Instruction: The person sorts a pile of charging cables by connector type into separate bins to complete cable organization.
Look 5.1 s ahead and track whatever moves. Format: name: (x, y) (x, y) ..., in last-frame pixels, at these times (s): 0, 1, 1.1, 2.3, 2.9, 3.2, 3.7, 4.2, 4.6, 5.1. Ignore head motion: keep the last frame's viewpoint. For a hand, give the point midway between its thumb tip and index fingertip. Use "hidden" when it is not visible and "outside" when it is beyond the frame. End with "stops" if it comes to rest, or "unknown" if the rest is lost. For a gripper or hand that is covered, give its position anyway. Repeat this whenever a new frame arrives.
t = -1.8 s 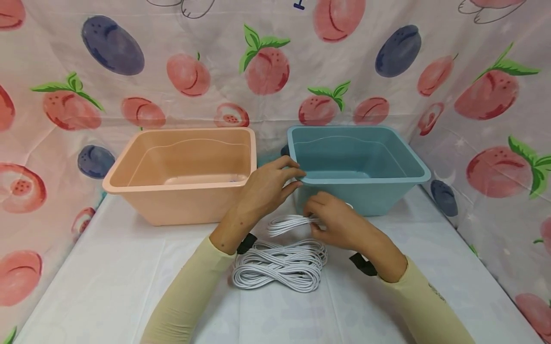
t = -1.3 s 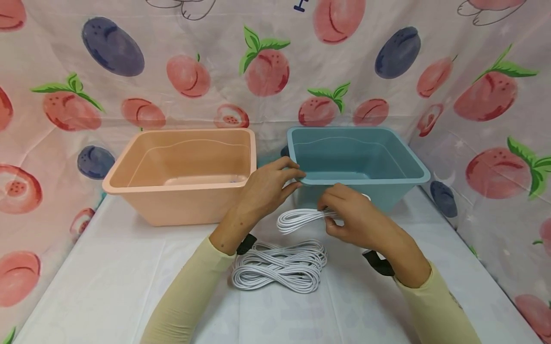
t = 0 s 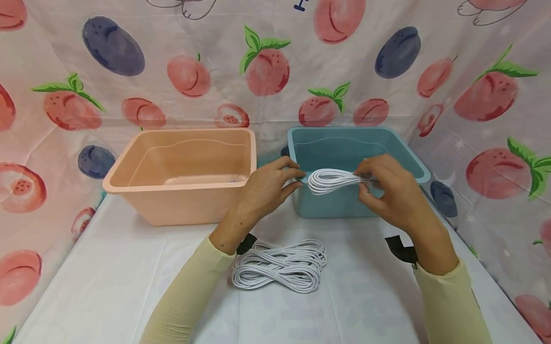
right hand: (360, 181) (362, 172) (361, 173) (331, 193) (313, 213) (301, 229) (283, 256) (281, 275) stops

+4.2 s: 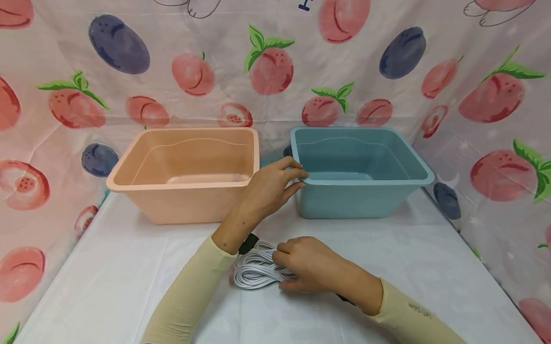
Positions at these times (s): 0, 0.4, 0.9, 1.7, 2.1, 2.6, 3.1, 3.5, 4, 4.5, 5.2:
thick coiled white cable: (278, 273) (278, 273) (279, 274) (283, 272) (288, 267) (294, 262) (301, 255) (307, 249) (317, 234) (327, 217) (338, 197)
right hand: (284, 275) (282, 277) (283, 275) (291, 272) (295, 266) (300, 262) (306, 256) (309, 248) (315, 235) (325, 217) (337, 198)

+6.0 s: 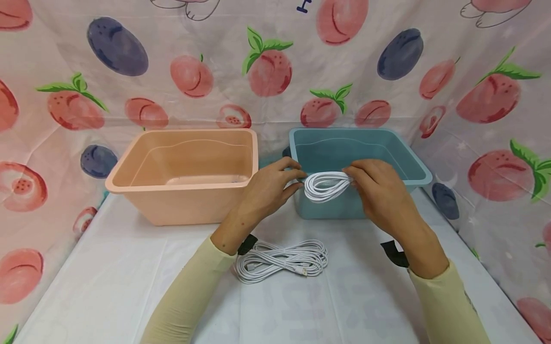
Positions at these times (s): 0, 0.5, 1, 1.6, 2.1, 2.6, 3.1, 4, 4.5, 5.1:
right hand: (350, 178) (356, 171) (354, 172) (345, 180) (329, 193) (315, 206) (302, 224) (288, 256) (285, 265) (286, 265)

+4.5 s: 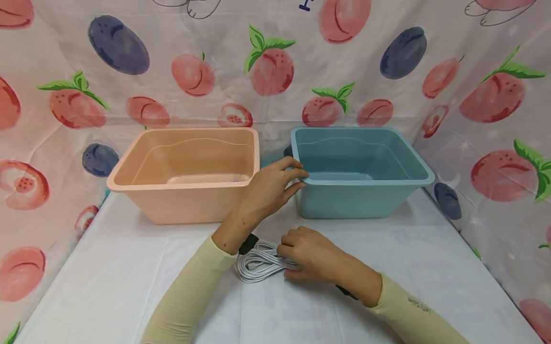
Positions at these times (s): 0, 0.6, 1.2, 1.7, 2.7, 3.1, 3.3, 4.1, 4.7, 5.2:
large coiled white cable: (281, 261) (281, 261) (280, 263) (280, 262) (284, 261) (291, 258) (297, 252) (315, 236) (327, 221) (335, 205)
right hand: (287, 265) (287, 264) (286, 262) (287, 262) (291, 259) (297, 254) (303, 250) (318, 232) (329, 218) (337, 205)

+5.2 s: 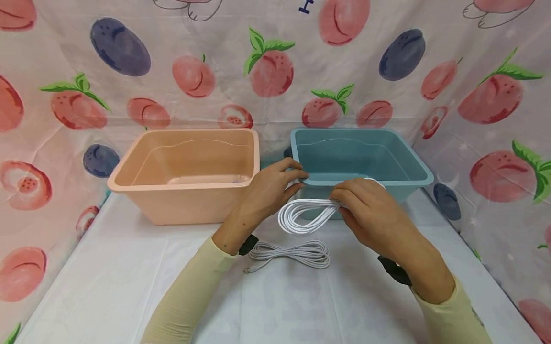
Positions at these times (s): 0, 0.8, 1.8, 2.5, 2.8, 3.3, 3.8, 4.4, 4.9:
large coiled white cable: (334, 205) (351, 182) (360, 170) (361, 170) (362, 170) hidden hidden hidden hidden
right hand: (337, 206) (354, 180) (363, 170) (365, 170) (365, 170) (365, 172) (360, 178) (344, 189) (327, 203)

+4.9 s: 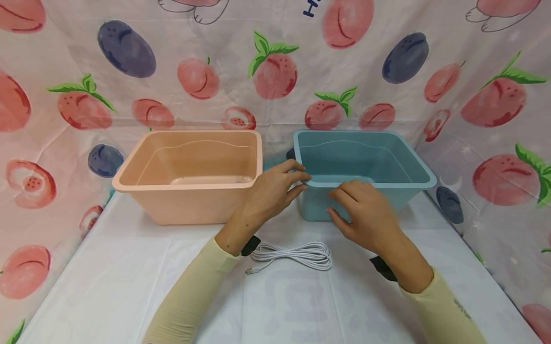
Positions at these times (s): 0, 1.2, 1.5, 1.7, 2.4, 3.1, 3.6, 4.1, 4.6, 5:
thin coiled white cable with loose plug: (291, 254) (291, 254) (291, 254) (291, 254) (291, 254) (290, 253) (289, 253) (295, 244) (306, 231) (317, 221)
right hand: (330, 205) (293, 243) (287, 252) (286, 256) (287, 261) (291, 255) (292, 254) (298, 243) (309, 231) (319, 223)

